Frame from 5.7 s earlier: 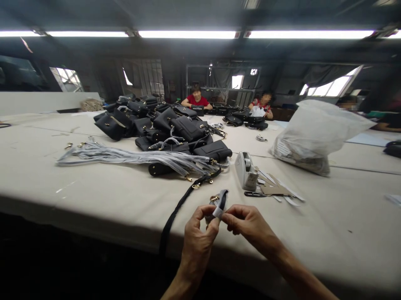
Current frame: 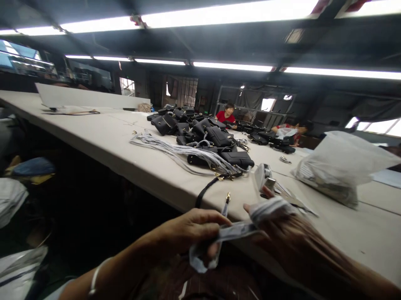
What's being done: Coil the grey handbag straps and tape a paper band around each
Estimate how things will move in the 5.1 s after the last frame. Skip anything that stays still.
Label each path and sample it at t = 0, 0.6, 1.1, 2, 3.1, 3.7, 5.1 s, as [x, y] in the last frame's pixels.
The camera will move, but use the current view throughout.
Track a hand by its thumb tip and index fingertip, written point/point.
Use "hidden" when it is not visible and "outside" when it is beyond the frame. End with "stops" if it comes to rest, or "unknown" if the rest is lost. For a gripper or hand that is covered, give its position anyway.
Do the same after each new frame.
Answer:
grey handbag strap with gold clasps: [241, 228] [130, 248] [167, 168] [184, 221] [206, 191] [227, 203] [248, 197]
left hand: [228, 228]/[233, 235] [126, 243]/[134, 250] [162, 212]/[170, 210] [180, 212]/[177, 218] [202, 204]/[203, 219] [220, 213]/[220, 215] [244, 203]/[246, 202]
right hand: [247, 232]/[240, 226] [134, 236]/[129, 281] [167, 166]/[152, 164] unknown

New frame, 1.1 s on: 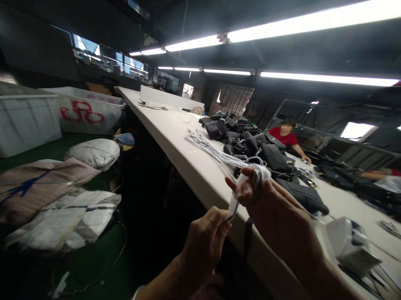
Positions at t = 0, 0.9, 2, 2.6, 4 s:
grey handbag strap with gold clasps: [249, 180] [242, 241] [266, 218] [294, 249] [317, 253]
left hand: [230, 222]/[234, 223] [239, 229]/[232, 233] [264, 234]/[259, 251] [282, 256]/[281, 258] [309, 259]/[311, 259]

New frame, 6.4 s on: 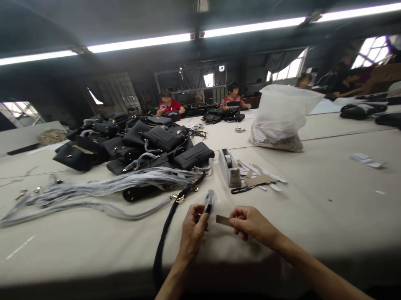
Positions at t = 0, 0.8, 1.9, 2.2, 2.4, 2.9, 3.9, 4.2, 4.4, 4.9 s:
grey handbag strap with gold clasps: [209, 203] [223, 222] [232, 232] [230, 233] [227, 234] [235, 236] [230, 231] [219, 206] [213, 205] [207, 204]
white and brown paper band: [224, 221] [214, 231] [231, 246] [234, 245] [235, 247] [237, 246] [226, 228] [211, 208] [205, 208] [196, 207]
left hand: [208, 211]/[206, 209] [222, 240]/[217, 232] [232, 251]/[229, 247] [234, 255]/[239, 251] [232, 259]/[239, 255] [238, 254]/[234, 249] [227, 227]/[222, 226] [211, 208]/[207, 210] [206, 207]/[202, 209] [196, 205]/[194, 207]
right hand: [228, 220]/[232, 221] [232, 236]/[225, 236] [243, 258]/[234, 259] [237, 244]/[238, 242] [238, 247]/[233, 238] [236, 240]/[234, 241] [238, 231]/[231, 227] [237, 164]/[237, 167] [231, 162]/[233, 169] [236, 178]/[243, 183]

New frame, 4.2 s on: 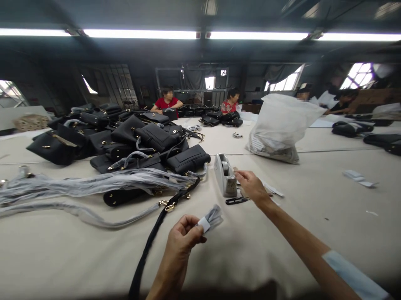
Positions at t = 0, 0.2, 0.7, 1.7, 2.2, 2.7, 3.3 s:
grey handbag strap with gold clasps: [212, 219] [205, 218] [199, 217] [215, 243] [232, 273] [217, 188] [205, 124]
white and brown paper band: [204, 224] [197, 223] [187, 222] [199, 255] hidden hidden hidden
left hand: [204, 225]/[199, 226] [199, 223]/[194, 225] [187, 221]/[185, 222] [198, 263]/[193, 261] [203, 264]/[200, 248] [183, 241]/[191, 238] [184, 244]/[191, 243]
right hand: [235, 174]/[234, 176] [228, 171]/[229, 178] [233, 189]/[239, 195] [205, 260]/[219, 234] [243, 277]/[236, 278] unknown

